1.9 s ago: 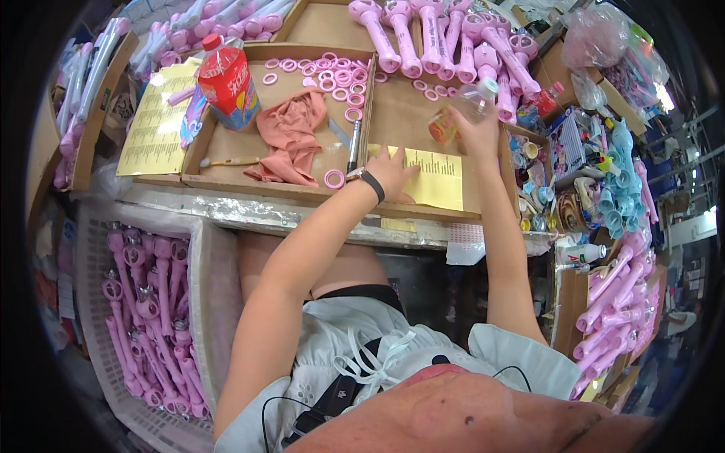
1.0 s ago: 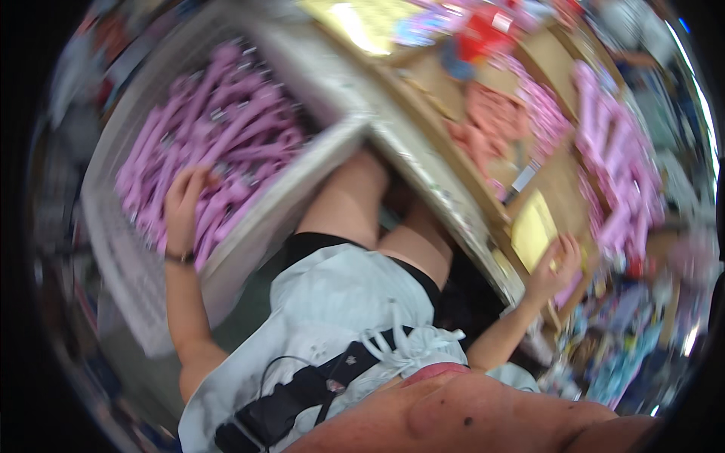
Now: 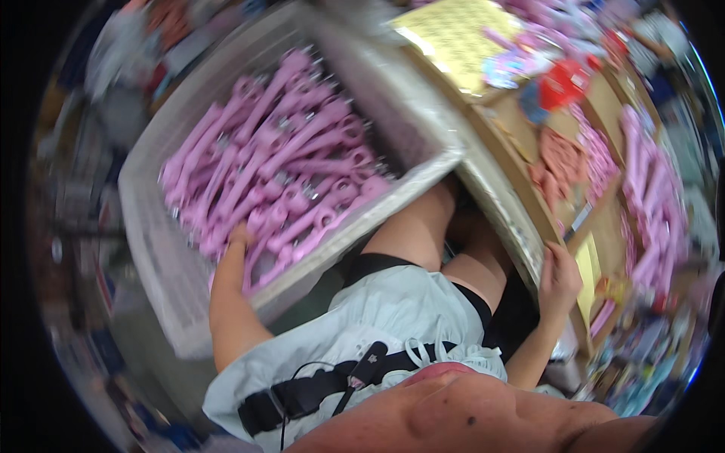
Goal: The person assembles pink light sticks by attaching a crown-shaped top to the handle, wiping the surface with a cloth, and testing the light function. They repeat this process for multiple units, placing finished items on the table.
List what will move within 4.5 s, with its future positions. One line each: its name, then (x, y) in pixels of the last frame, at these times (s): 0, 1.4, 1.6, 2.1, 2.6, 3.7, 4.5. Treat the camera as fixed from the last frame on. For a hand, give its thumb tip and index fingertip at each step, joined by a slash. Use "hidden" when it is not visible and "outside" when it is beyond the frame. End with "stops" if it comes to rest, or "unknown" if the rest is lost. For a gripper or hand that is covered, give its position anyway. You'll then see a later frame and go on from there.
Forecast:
yellow sticker sheet: (587, 275) (587, 275) (579, 272) (575, 259) (589, 257) (582, 262) (584, 264)
pink light stick with silver crown: hidden (436, 166) (439, 162) (458, 179) (461, 180) (462, 186) (458, 191)
left hand: (257, 238)/(243, 221) (458, 237)/(459, 198) (451, 245)/(455, 204) (453, 263)/(460, 220) (459, 269)/(463, 225) (464, 271)/(475, 227) (458, 271)/(470, 228)
right hand: (551, 253)/(554, 247) (522, 288)/(534, 270) (589, 264)/(601, 249) (578, 251)/(594, 238) (563, 261)/(573, 235) (577, 255)/(590, 234) (560, 273)/(578, 245)

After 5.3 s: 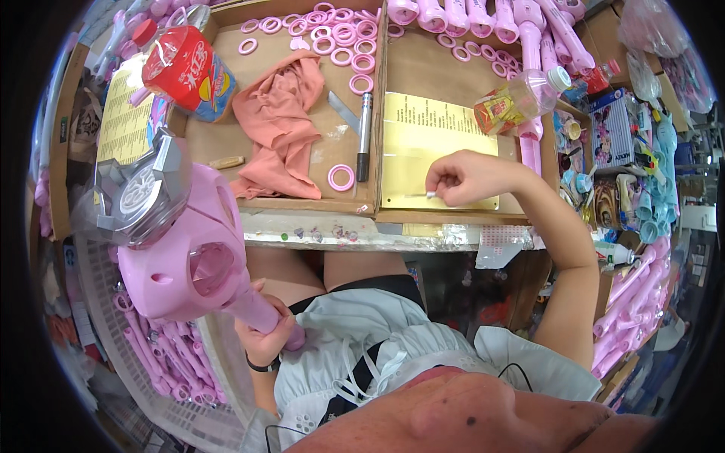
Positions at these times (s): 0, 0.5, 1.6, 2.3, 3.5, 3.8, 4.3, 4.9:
pink light stick with silver crown: (213, 272) (216, 270) (299, 252) (307, 206) (197, 292) (203, 302) (226, 313) (262, 310)
salmon wiping cloth: (279, 125) (279, 125) (265, 208) (277, 222) (320, 310) (323, 331) (284, 296) (300, 222)
small blade with white handle: (420, 195) (439, 148) (445, 154) stops
left hand: (291, 319)/(258, 279) (287, 321)/(253, 284) (326, 298)/(292, 265) (242, 282)/(265, 264) (139, 318)/(159, 262) (140, 314)/(154, 263) (185, 294)/(216, 268) (268, 304)/(258, 279)
right hand: (447, 198)/(434, 195) (447, 153)/(451, 142) (278, 226)/(262, 201) (269, 246)/(262, 227) (312, 318)/(305, 290) (317, 310)/(303, 308) (278, 332)/(249, 318) (289, 241)/(260, 217)

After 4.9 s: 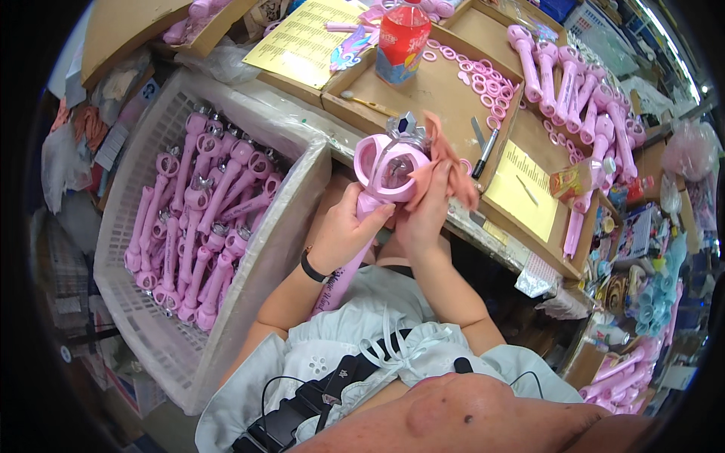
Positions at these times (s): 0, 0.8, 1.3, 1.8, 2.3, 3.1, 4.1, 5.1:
pink light stick with silver crown: (369, 213) (384, 228) (369, 211) (374, 216) (376, 221) (376, 225) (381, 221) (383, 234)
salmon wiping cloth: (443, 168) (453, 161) (424, 194) (431, 174) (441, 192) (435, 209) (436, 210) (451, 191)
left hand: (386, 206)/(377, 192) (387, 230)/(388, 176) (356, 178)/(379, 167) (372, 196)/(370, 171) (359, 184)/(393, 197) (349, 186)/(397, 216) (399, 241)/(366, 173) (389, 252)/(387, 181)
right hand: (446, 164)/(421, 148) (456, 165)/(419, 146) (384, 197)/(418, 161) (410, 170)/(400, 163) (401, 200)/(418, 175) (364, 220)/(439, 170) (394, 214)/(414, 179) (429, 191)/(428, 171)

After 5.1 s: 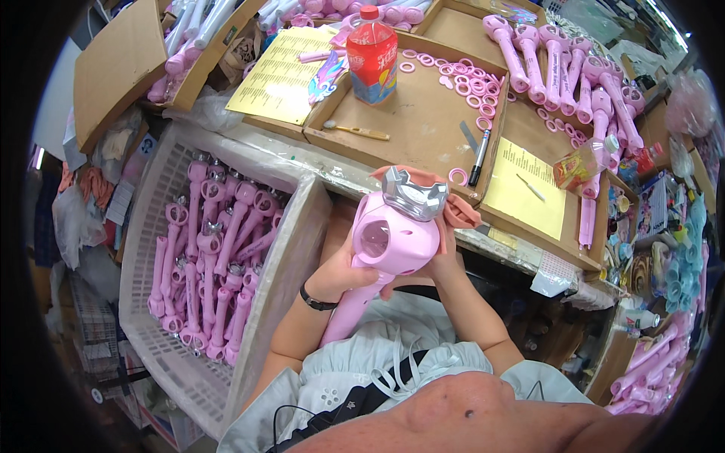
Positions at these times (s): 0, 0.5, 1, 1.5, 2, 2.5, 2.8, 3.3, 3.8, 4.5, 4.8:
pink light stick with silver crown: (381, 260) (367, 246) (370, 253) (370, 256) (372, 254) (369, 273) (369, 273) (360, 270) (354, 260) (385, 227) (388, 233)
salmon wiping cloth: (449, 204) (431, 203) (453, 200) (449, 207) (446, 208) (443, 210) (445, 209) (449, 207) (405, 114) stops
dark trimming knife: hidden hidden hidden hidden hidden hidden hidden hidden hidden (499, 244) (486, 231)
left hand: (385, 280)/(377, 208) (393, 253)/(343, 191) (397, 260)/(355, 192) (394, 266)/(353, 198) (392, 256)/(364, 206) (362, 256)/(376, 213) (360, 255)/(375, 216) (363, 261)/(352, 212) (345, 242)/(357, 218) (369, 194)/(401, 203) (373, 199)/(405, 204)
right hand: (423, 210)/(421, 188) (394, 212)/(432, 165) (449, 192)/(436, 175) (434, 205)/(422, 192) (427, 205)/(411, 195) (439, 207)/(396, 201) (435, 207)/(401, 200) (453, 204)/(438, 199) (455, 150)/(461, 140) (485, 229)/(491, 221) (488, 255)/(492, 243)

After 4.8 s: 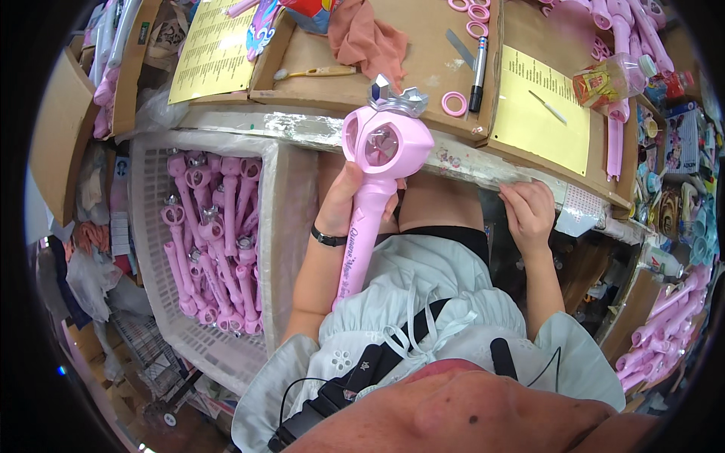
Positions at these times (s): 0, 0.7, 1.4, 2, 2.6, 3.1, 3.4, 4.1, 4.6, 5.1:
pink light stick with silver crown: (374, 195) (377, 193) (383, 196) (332, 157) (373, 151) (354, 163) (362, 171) (373, 160) (361, 176) (341, 209)
dark trimming knife: (498, 175) (444, 140) (503, 136) hidden hidden hidden hidden hidden hidden hidden
left hand: (345, 162)/(391, 150) (350, 167)/(393, 158) (382, 173)/(377, 136) (247, 179)/(322, 106) (386, 175)/(363, 134) (290, 181)/(321, 118) (298, 155)/(285, 118) (280, 155)/(284, 127) (310, 149)/(278, 133) (258, 214)/(314, 155)
right hand: (503, 194)/(506, 181) (446, 153)/(445, 135) (504, 152)/(507, 140) (413, 253)/(398, 218) (391, 237)/(406, 204) (395, 244)/(404, 214) (406, 254)/(404, 229) (419, 260)/(405, 230) (409, 249)/(411, 206) (451, 195)/(443, 178)

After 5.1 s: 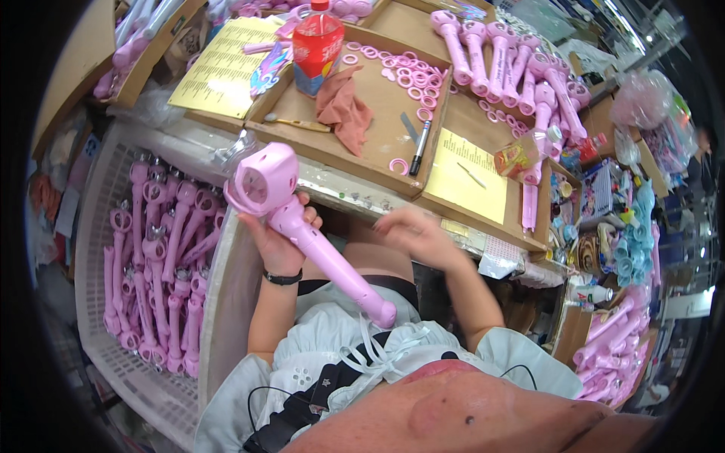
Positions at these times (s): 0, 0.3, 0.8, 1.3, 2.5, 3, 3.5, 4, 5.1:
pink light stick with silver crown: (304, 232) (301, 231) (300, 236) (299, 235) (301, 234) (301, 235) (302, 235) (303, 236) (283, 216)
left hand: (233, 219)/(289, 185) (231, 228)/(285, 189) (229, 239)/(273, 190) (232, 235)/(278, 191) stops
right hand: (393, 232)/(387, 220) (446, 140)/(453, 125) (446, 143)/(450, 133) (446, 143)/(451, 134) (448, 143)/(448, 131) (450, 142)/(447, 129) (448, 143)/(449, 136) (461, 142)/(464, 136) (426, 188)/(429, 183)

